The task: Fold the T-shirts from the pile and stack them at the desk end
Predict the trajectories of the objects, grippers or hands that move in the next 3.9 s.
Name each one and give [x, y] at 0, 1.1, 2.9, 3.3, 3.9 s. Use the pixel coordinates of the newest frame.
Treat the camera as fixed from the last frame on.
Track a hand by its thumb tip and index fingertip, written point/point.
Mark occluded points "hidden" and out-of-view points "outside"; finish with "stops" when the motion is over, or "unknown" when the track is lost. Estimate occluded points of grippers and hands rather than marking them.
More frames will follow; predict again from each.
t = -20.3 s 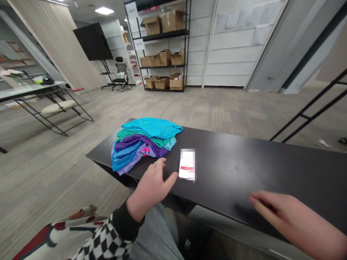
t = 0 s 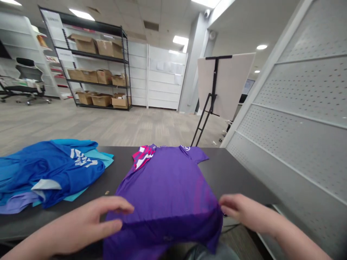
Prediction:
purple T-shirt with pink patterned sleeve: [165, 194] [166, 184] [170, 181] stops
right hand: [220, 209]/[221, 212] [198, 155]/[199, 154] [194, 159]/[194, 155] [196, 159]/[197, 154] [197, 161]/[203, 155]

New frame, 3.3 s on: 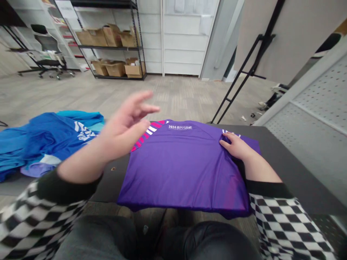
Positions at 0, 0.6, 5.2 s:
right hand: [219, 140]/[220, 134] [221, 143]/[229, 135] [236, 141]/[242, 138]

